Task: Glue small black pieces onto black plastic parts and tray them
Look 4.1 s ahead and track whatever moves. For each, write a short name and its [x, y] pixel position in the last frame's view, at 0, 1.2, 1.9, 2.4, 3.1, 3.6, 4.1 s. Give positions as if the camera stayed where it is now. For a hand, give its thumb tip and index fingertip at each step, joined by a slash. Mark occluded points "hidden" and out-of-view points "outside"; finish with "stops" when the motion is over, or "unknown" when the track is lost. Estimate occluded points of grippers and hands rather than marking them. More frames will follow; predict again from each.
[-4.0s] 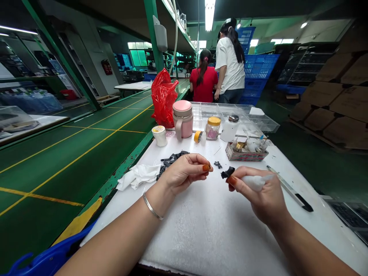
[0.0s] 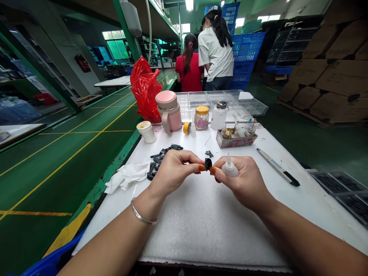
small white glue bottle: [230, 168] [232, 164] [230, 166] [230, 165] [228, 177] [227, 188] [230, 175]
curved black plastic part: [208, 163] [209, 160] [209, 163] [209, 163] [205, 176] [204, 176] [205, 170]
left hand: [208, 167]/[207, 166] [206, 161]/[205, 161] [207, 165]/[206, 165] [208, 166]/[205, 165] [202, 181]/[198, 177] [202, 179]/[197, 176] [201, 173]/[198, 171]
right hand: [212, 169]/[215, 180] [208, 167]/[214, 179] [211, 170]/[214, 180] [207, 168]/[213, 179] [205, 183]/[212, 192] [206, 184]/[210, 193] [208, 177]/[211, 187]

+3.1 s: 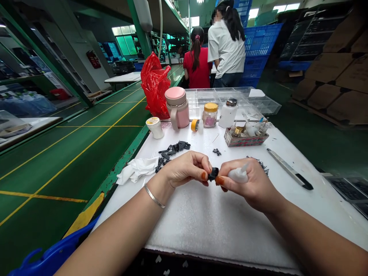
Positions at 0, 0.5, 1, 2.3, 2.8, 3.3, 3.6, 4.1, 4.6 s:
small white glue bottle: [239, 175] [237, 186] [240, 173] [241, 172] [239, 175] [238, 178] [239, 176] [238, 177] [239, 171]
curved black plastic part: [214, 173] [213, 173] [214, 167] [217, 164] [216, 164] [214, 168] [213, 166] [213, 166] [217, 158]
left hand: [212, 178]/[207, 173] [212, 176]/[206, 172] [210, 170]/[207, 168] [212, 165]/[210, 166] [214, 166]/[210, 166] [213, 172]/[207, 170] [211, 168]/[207, 170] [210, 167]/[208, 171] [215, 161]/[215, 158]
right hand: [214, 180]/[221, 189] [215, 180]/[218, 190] [217, 174]/[220, 184] [221, 171]/[221, 181] [222, 172]/[223, 181] [217, 174]/[221, 184] [217, 173]/[217, 180] [215, 175]/[217, 181] [221, 168]/[220, 172]

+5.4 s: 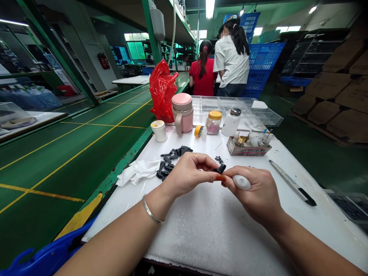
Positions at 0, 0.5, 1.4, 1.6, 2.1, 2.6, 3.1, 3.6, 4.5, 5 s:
small white glue bottle: [241, 182] [247, 184] [245, 182] [245, 183] [248, 174] [243, 164] [236, 169] [241, 165] [240, 168] [241, 169]
left hand: [226, 179]/[220, 171] [225, 174]/[221, 165] [226, 173]/[222, 165] [225, 173]/[223, 165] [221, 168]/[219, 160] [223, 171]/[221, 161] [227, 174]/[224, 163] [226, 175]/[223, 167] [220, 167]/[219, 161] [221, 167]/[221, 163]
right hand: [224, 179]/[223, 183] [226, 177]/[225, 181] [225, 177]/[225, 183] [224, 177]/[224, 184] [224, 169]/[226, 169] [225, 165]/[224, 170] [222, 170]/[221, 176] [225, 166]/[222, 170] [220, 173]/[224, 179] [220, 170]/[224, 178]

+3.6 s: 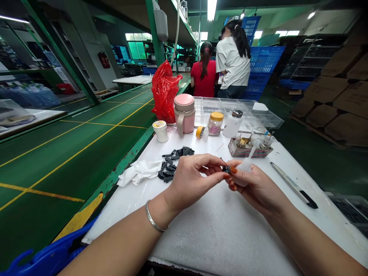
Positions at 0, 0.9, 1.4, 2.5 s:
left hand: [229, 176]/[227, 168] [224, 168]/[222, 162] [225, 168]/[224, 164] [224, 166]/[221, 157]
right hand: [229, 167]/[225, 171] [223, 174]/[227, 181] [224, 172]/[228, 180] [223, 170]/[224, 177]

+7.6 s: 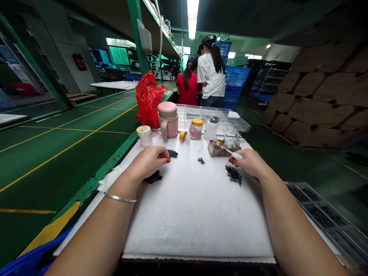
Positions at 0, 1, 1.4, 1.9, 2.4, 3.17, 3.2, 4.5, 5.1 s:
small white glue bottle: [236, 156] [234, 153] [226, 164] [219, 169] [216, 170] [214, 168] [215, 167] [215, 160] [214, 164]
left hand: [168, 160]/[168, 161] [193, 159]/[192, 160] [194, 164]/[196, 164] [198, 167]/[198, 164] [199, 170]/[198, 166] [201, 163]/[198, 161] [201, 163]/[199, 161] [197, 161]/[197, 156] [197, 165]/[197, 161]
right hand: [236, 162]/[231, 162] [229, 158]/[224, 158] [210, 164]/[207, 165] [206, 168]/[202, 169] [209, 170]/[204, 169] [207, 167]/[205, 168] [207, 166]/[206, 167] [199, 162]/[202, 166] [200, 165]/[203, 172]

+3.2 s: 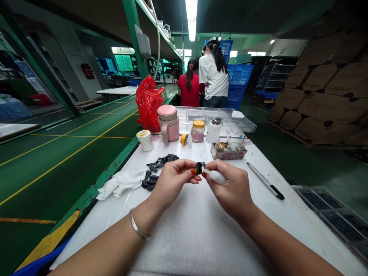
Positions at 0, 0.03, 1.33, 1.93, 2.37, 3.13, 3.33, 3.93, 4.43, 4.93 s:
small white glue bottle: [216, 176] [218, 174] [217, 167] [217, 171] [216, 172] [216, 171] [214, 172] [229, 158] [233, 156] [233, 155]
curved black plastic part: [200, 167] [199, 167] [196, 163] [198, 167] [200, 168] [198, 167] [199, 168] [212, 156] [217, 152] [218, 151]
left hand: [201, 170]/[199, 167] [201, 170]/[199, 167] [197, 168]/[197, 162] [198, 172]/[198, 167] [201, 172]/[201, 169] [200, 173]/[197, 163] [201, 174]/[199, 163] [187, 159]/[186, 154] [207, 166]/[210, 168] [205, 164]/[208, 167]
right hand: [209, 174]/[206, 175] [208, 173]/[207, 174] [199, 169]/[203, 173] [201, 172]/[205, 179] [201, 173]/[203, 179] [201, 172]/[203, 177] [201, 173]/[202, 180] [214, 159]/[216, 165] [220, 155]/[220, 160] [220, 155]/[221, 161]

